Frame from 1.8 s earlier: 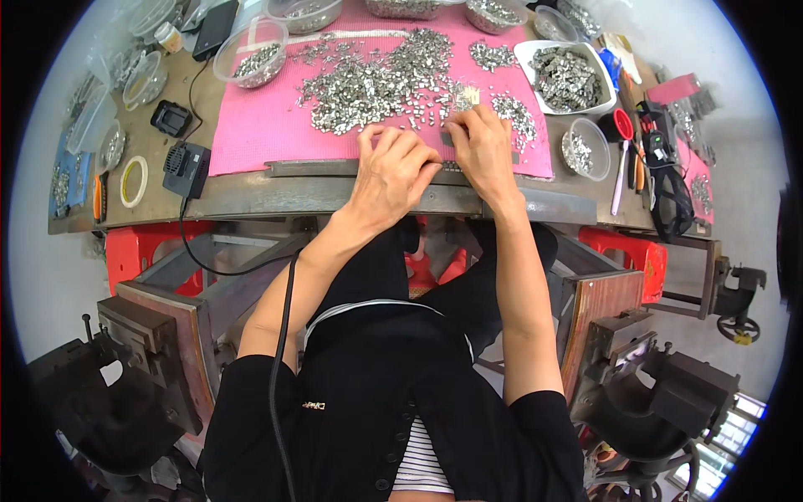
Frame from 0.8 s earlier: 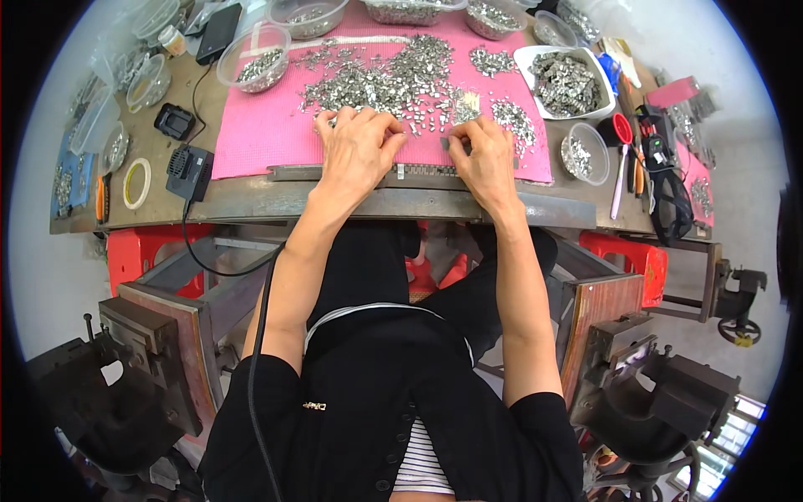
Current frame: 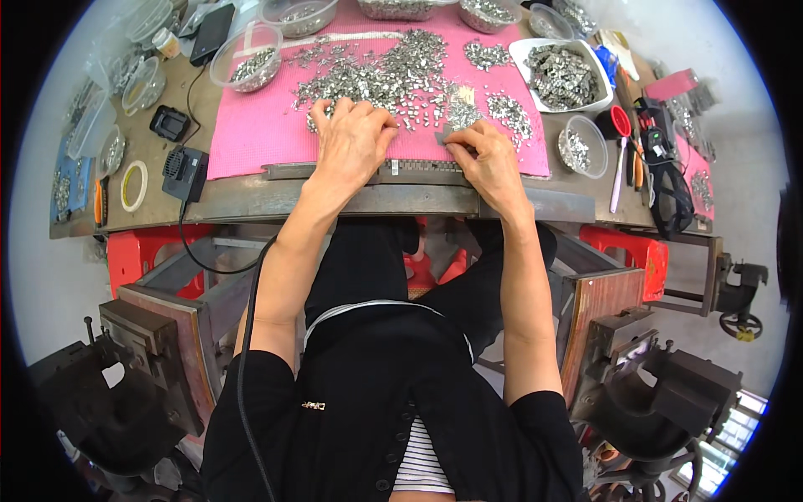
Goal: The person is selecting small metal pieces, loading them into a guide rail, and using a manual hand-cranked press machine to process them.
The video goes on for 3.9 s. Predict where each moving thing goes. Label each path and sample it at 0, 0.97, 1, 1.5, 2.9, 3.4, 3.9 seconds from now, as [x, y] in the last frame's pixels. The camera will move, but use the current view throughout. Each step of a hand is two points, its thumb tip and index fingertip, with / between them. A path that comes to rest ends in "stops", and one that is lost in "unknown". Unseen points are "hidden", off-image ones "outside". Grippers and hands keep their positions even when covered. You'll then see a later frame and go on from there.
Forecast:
left hand: [392, 129]/[389, 125] [387, 125]/[383, 120] [391, 126]/[386, 119] [396, 124]/[387, 122] [436, 165]/[439, 157] [440, 170]/[443, 158] [297, 181]/[283, 157]
right hand: [451, 145]/[451, 143] [450, 164]/[448, 157] [449, 163]/[448, 156] [442, 124]/[447, 121] [459, 162]/[459, 156] [461, 163]/[460, 155] [438, 168]/[454, 155]

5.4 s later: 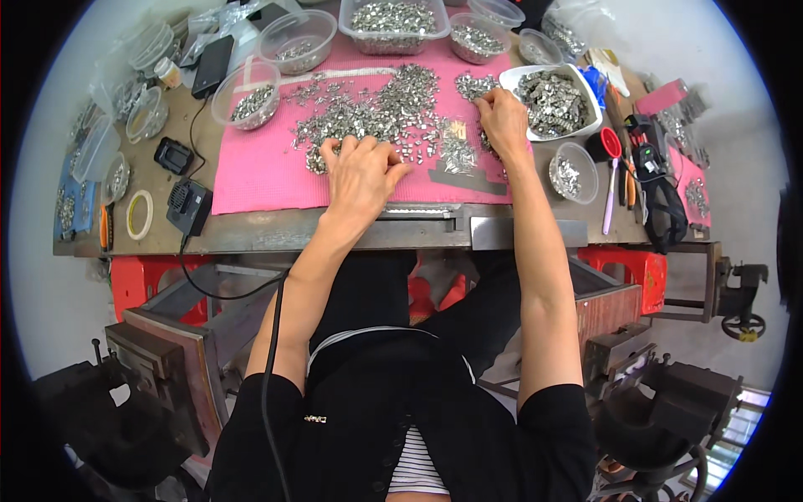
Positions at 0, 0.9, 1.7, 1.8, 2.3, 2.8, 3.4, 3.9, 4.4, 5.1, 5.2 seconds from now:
left hand: [406, 166]/[393, 163] [393, 172]/[390, 170] [416, 196]/[415, 191] [427, 201]/[425, 196] [435, 209]/[434, 202] [432, 208]/[433, 200] [405, 164]/[400, 160] [408, 165]/[404, 161] [422, 201]/[421, 196] [429, 214]/[428, 206] [431, 212]/[427, 202]
right hand: [476, 100]/[485, 102] [453, 179]/[455, 172] [458, 209]/[456, 202] [464, 205]/[459, 199] [465, 203]/[461, 197] [466, 203]/[461, 198] [466, 181]/[462, 177] [436, 112]/[440, 111] [437, 169]/[441, 166] [454, 177]/[458, 171] [458, 182]/[463, 178]

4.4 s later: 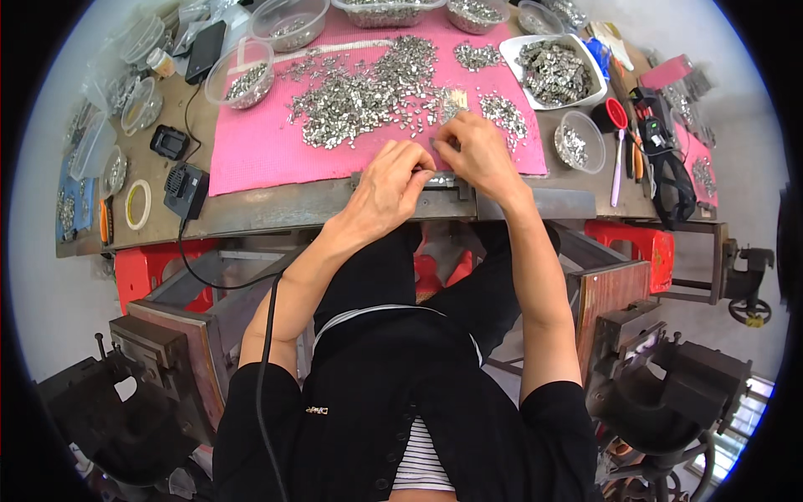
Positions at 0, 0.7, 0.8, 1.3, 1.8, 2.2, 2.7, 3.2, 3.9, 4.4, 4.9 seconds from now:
left hand: [425, 171]/[424, 165] [433, 184]/[431, 176] [435, 183]/[430, 172] [419, 191]/[421, 160] [421, 168]/[423, 149] [448, 136]/[453, 126] [432, 139]/[430, 132] [438, 145]/[438, 139] [428, 141]/[432, 130] [422, 164]/[420, 158] [429, 174]/[428, 169]
right hand: [439, 139]/[444, 136] [457, 146]/[461, 141] [461, 152]/[466, 147] [441, 176]/[446, 172] [439, 185]/[439, 176] [482, 168]/[477, 150] [476, 161]/[470, 149] [482, 153]/[483, 147] [482, 155]/[475, 148] [476, 153]/[474, 145] [469, 162]/[472, 159]

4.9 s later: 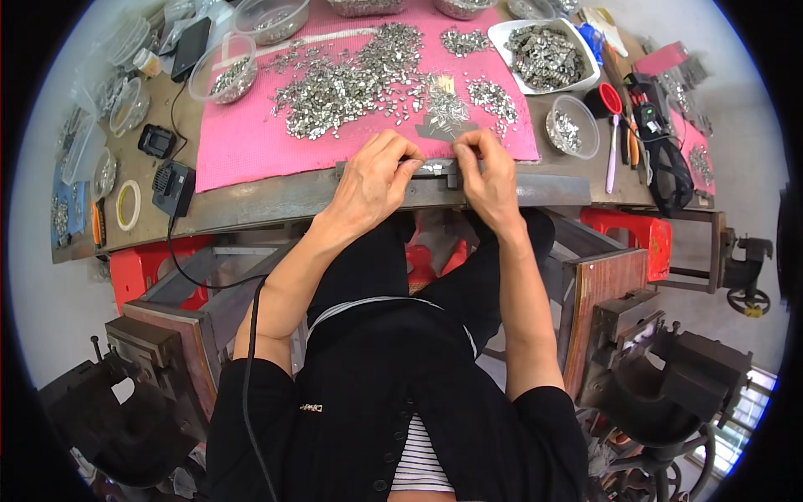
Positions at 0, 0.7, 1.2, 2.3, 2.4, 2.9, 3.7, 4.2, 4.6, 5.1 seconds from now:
left hand: [415, 162]/[414, 157] [415, 173]/[417, 160] [414, 178]/[417, 160] [410, 178]/[411, 155] [411, 178]/[412, 154] [402, 172]/[403, 147] [306, 87]/[315, 70] [301, 93]/[319, 66] [296, 87]/[303, 77] [352, 102]/[360, 93]
right hand: [457, 149]/[461, 146] [440, 165]/[444, 162] [442, 162]/[441, 153] [440, 164]/[441, 159] [440, 164]/[441, 158] [436, 174]/[436, 166] [342, 69]/[342, 62] [381, 102]/[382, 97] [401, 131]/[399, 124] [400, 147]/[396, 131]

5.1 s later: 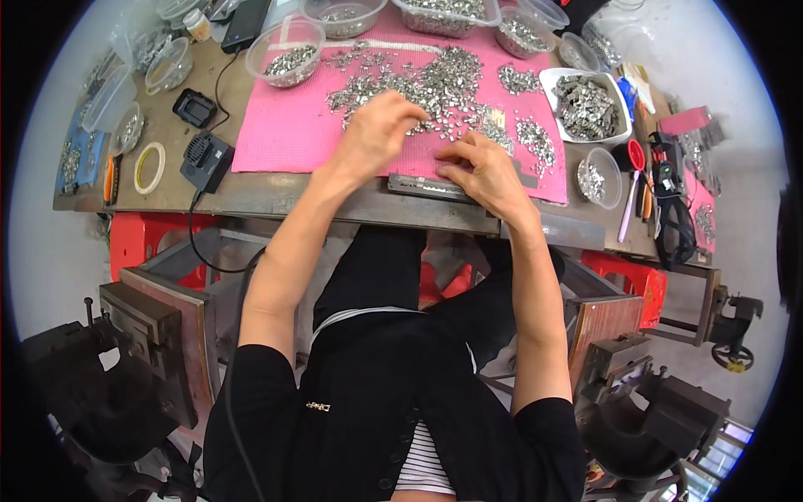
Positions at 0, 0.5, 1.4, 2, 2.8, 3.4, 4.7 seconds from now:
left hand: [408, 116]/[416, 110] [395, 133]/[401, 123] [397, 137]/[397, 133] [375, 153]/[374, 148] [379, 158]/[378, 153] [422, 184]/[422, 176] [362, 149]/[410, 140]
right hand: [443, 169]/[443, 153] [448, 160]/[457, 156] [439, 185]/[441, 179] [440, 189]/[438, 181] [437, 145]/[444, 143] [436, 154]/[433, 147] [377, 175]/[385, 162]

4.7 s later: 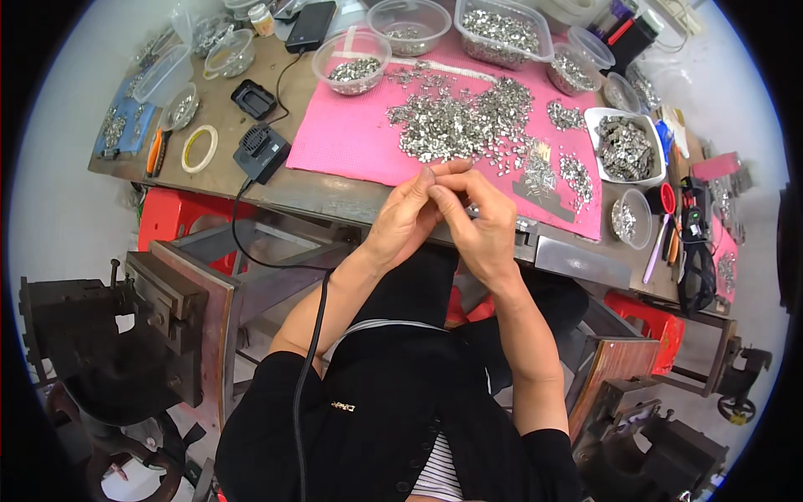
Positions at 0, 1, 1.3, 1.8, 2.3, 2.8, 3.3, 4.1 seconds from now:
left hand: [420, 165]/[464, 163] [467, 181]/[462, 175] [462, 171]/[459, 168] [469, 180]/[467, 176] [477, 210]/[479, 203] [478, 214]/[481, 206] [460, 169]/[456, 160] [466, 171]/[459, 164]
right hand: [431, 191]/[440, 180] [495, 181]/[499, 176] [491, 180]/[492, 172] [498, 213]/[503, 207] stops

